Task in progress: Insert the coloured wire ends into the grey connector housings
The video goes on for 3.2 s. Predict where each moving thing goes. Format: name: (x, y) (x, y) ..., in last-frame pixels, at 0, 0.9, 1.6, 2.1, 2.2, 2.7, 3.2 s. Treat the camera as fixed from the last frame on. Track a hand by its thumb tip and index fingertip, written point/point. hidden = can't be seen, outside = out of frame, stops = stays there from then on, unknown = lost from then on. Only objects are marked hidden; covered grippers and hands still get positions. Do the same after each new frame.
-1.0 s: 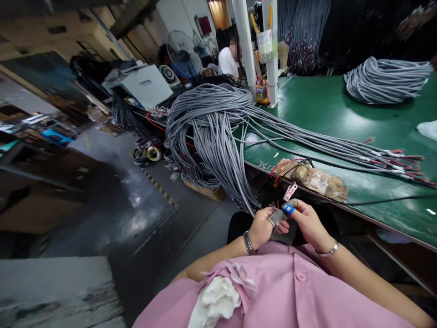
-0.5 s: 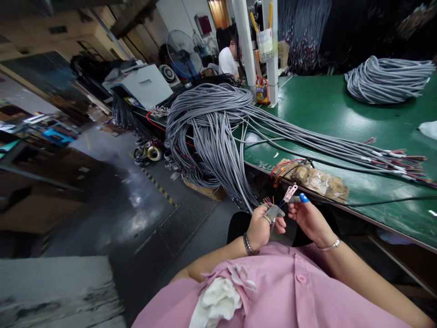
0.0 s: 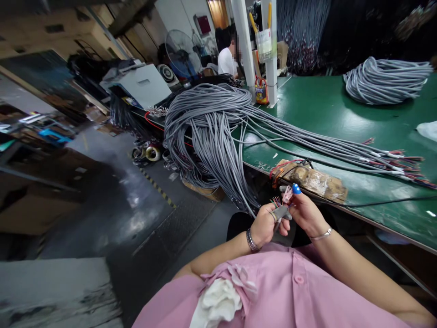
bunch of grey cable ends with coloured wires: (279, 212) (275, 211) (275, 215) (277, 213) (278, 212) (271, 218) (279, 223)
left hand: (287, 207)/(288, 218) (280, 205)/(284, 214) (280, 210)/(283, 217) (283, 208)/(284, 212) (283, 209)/(284, 212) (277, 212)/(278, 219) (285, 220)/(284, 225)
right hand: (296, 186)/(286, 193) (297, 190)/(286, 195) (301, 188)/(287, 194) (296, 188)/(282, 193) (297, 187)/(283, 192) (300, 190)/(289, 196) (281, 211)/(281, 213)

